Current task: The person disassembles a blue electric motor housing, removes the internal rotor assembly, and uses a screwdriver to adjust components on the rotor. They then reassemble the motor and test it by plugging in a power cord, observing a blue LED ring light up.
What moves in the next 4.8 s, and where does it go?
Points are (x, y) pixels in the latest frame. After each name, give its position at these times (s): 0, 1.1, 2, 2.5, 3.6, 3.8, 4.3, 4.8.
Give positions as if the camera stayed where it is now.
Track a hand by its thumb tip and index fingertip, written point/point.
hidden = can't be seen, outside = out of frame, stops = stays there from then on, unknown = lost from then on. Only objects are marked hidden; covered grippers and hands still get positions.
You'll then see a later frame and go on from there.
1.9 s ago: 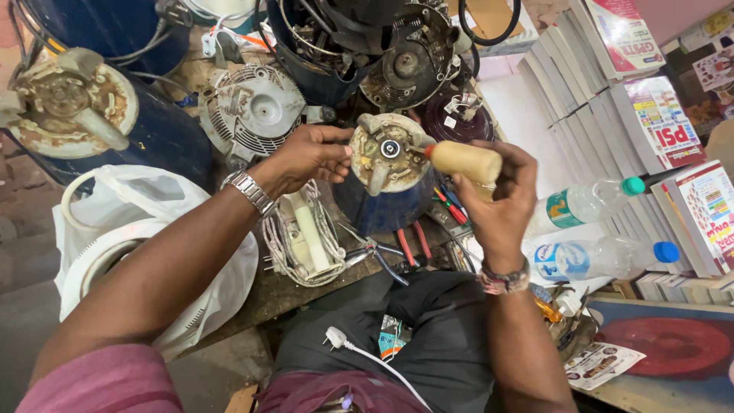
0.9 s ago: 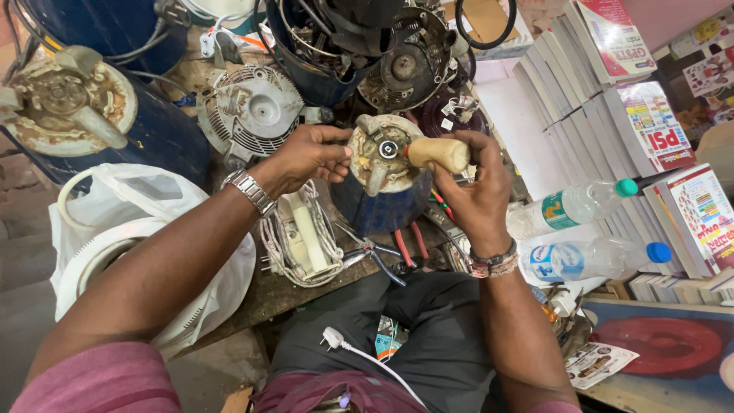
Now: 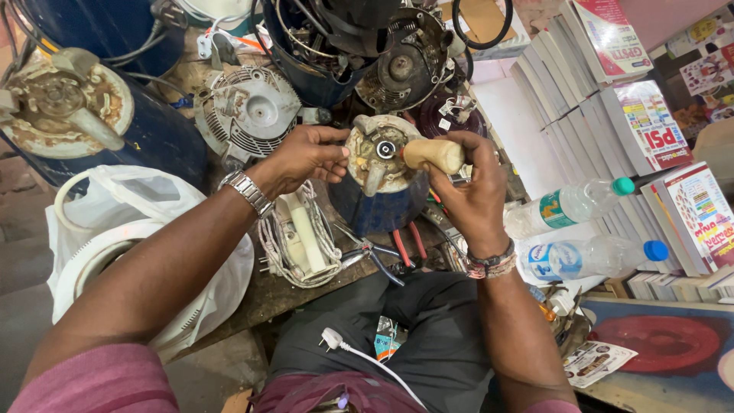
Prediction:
oil squeeze bottle with red cap: (432, 155) (438, 154) (465, 153) (498, 161) (445, 157) stops
right hand: (430, 167)/(452, 135) (434, 162)/(461, 132) (466, 160)/(502, 131) (500, 170)/(530, 151) (438, 166)/(470, 138) stops

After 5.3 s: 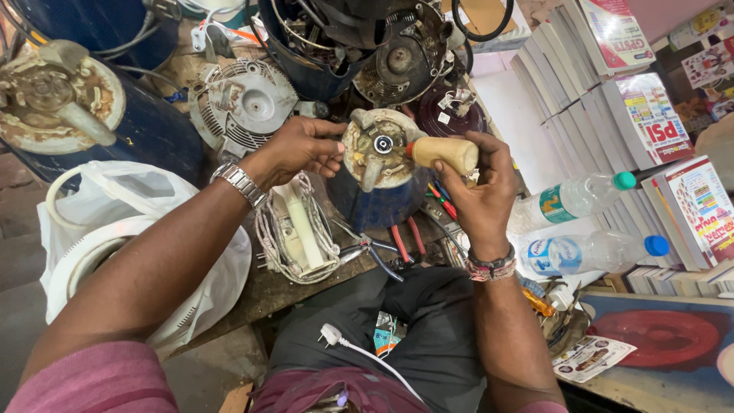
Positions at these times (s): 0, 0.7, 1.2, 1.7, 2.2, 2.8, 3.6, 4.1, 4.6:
oil squeeze bottle with red cap: (444, 154) (518, 155) (477, 196) stops
small round metal bearing cap: hidden hidden hidden hidden (441, 194) (443, 159) (377, 141) (372, 139) (370, 142)
left hand: (341, 147)/(345, 130) (332, 148)/(338, 135) (322, 136)/(324, 132) (332, 142)/(334, 139) (336, 132)/(335, 127) (340, 131)/(343, 125) (352, 153)/(362, 136) (352, 164)/(364, 153) (351, 150)/(358, 141)
right hand: (438, 162)/(469, 135) (517, 166)/(528, 165) (459, 196)/(485, 182) (429, 208)/(436, 203) (440, 189)/(437, 189) (460, 169)/(452, 165) (393, 153)/(390, 141) (383, 161)/(383, 142) (376, 162)/(382, 135)

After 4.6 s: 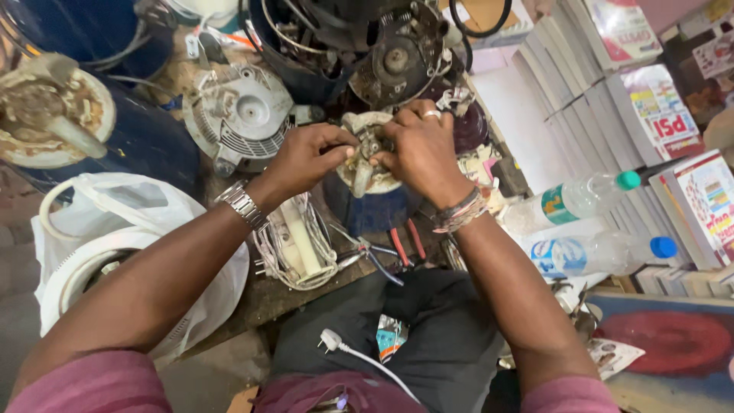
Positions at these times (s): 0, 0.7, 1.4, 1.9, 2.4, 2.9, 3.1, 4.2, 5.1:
orange-handled screwdriver: (546, 302) (546, 302) (546, 302) (546, 302) (546, 302) (528, 293) (528, 295) (357, 63) (352, 60)
left hand: (348, 151)/(356, 142) (353, 134)/(360, 119) (356, 160)/(363, 142) (357, 158)/(362, 134) (355, 158)/(359, 138) (357, 156)/(361, 133) (359, 153)/(364, 131) (368, 140)/(375, 121) (369, 136)/(372, 119)
right hand: (374, 163)/(380, 136) (358, 150)/(358, 140) (391, 151)/(375, 135) (465, 125)/(466, 111) (500, 230)/(504, 228) (529, 308)/(524, 287) (534, 307)/(540, 291) (357, 49)/(335, 1) (355, 60)/outside

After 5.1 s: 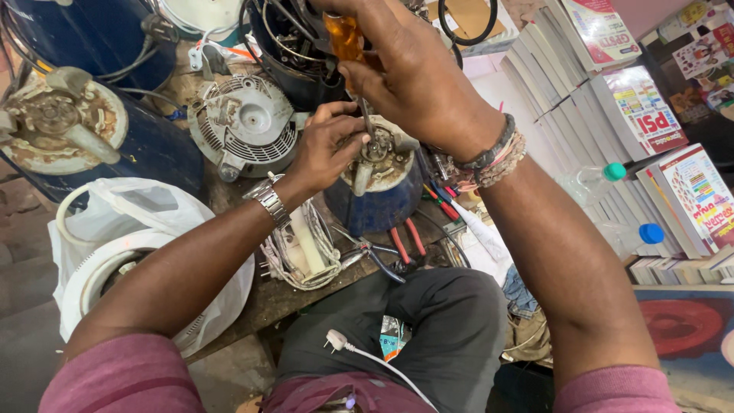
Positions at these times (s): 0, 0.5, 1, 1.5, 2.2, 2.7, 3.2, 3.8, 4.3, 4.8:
orange-handled screwdriver: (352, 67) (366, 57) (368, 54) (370, 62) (373, 65) (390, 66) (378, 93) (344, 83) (376, 58) (368, 75)
left hand: (365, 141)/(368, 125) (371, 157)/(370, 135) (361, 159)/(363, 138) (359, 163)/(364, 139) (360, 160)/(364, 136) (359, 158)/(365, 135) (357, 159)/(361, 133) (358, 160)/(362, 133) (365, 149)/(369, 126) (362, 138)/(362, 127)
right hand: (353, 68)/(333, 7) (348, 66)/outside (349, 61)/outside (341, 77)/outside (348, 84)/(344, 4) (367, 85)/(371, 21) (366, 124)/(376, 103) (361, 125)/(355, 112) (369, 108)/(366, 101) (359, 91)/outside

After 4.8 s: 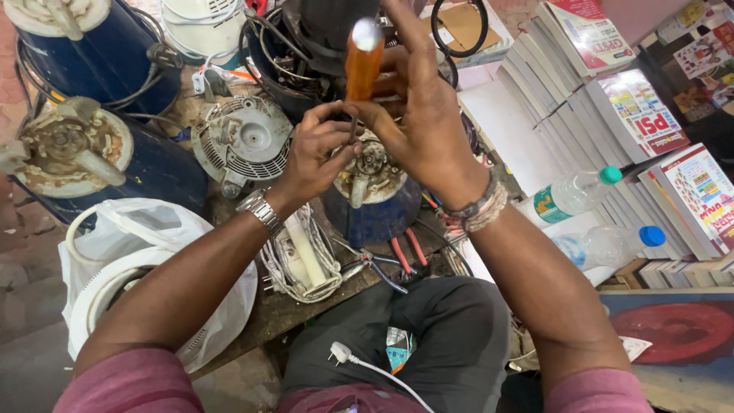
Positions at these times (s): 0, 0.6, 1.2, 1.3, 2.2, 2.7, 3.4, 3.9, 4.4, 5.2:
orange-handled screwdriver: (359, 92) (389, 87) (383, 89) (383, 90) (367, 82) (368, 110) (368, 79) (370, 82) (367, 88) (367, 80)
left hand: (359, 151)/(359, 141) (363, 173)/(364, 150) (359, 169)/(365, 149) stops
right hand: (351, 107)/(399, 10) (386, 93)/(401, 24) (379, 96)/(394, 27) (380, 96)/(393, 28) (351, 94)/(342, 27) (374, 117)/(347, 87) (353, 87)/(343, 7) (346, 100)/(337, 41) (354, 100)/(342, 47) (340, 98)/(331, 25)

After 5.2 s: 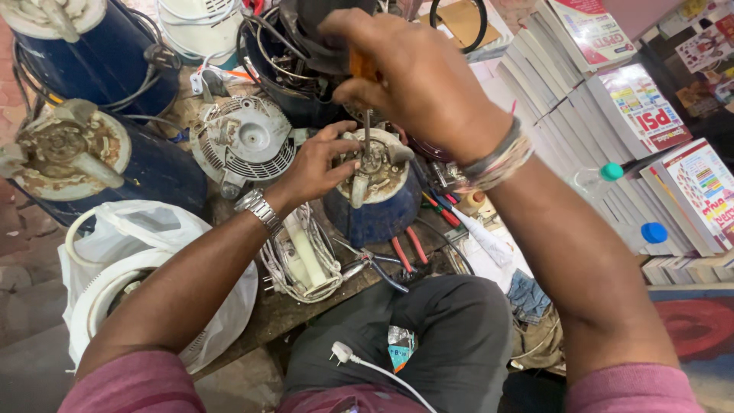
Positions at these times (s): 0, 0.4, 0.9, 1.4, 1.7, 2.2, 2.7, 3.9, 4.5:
orange-handled screwdriver: (365, 78) (365, 82) (364, 84) (370, 84) (368, 82) (355, 97) (359, 92) (363, 122) (383, 99)
right hand: (338, 96)/(327, 23) (350, 93)/(353, 27) (347, 110)/(329, 48) (348, 90)/(343, 26) (341, 95)/(335, 34) (344, 110)/(328, 69) (360, 105)/(320, 65) (335, 53)/(336, 84) (369, 8)/(363, 7)

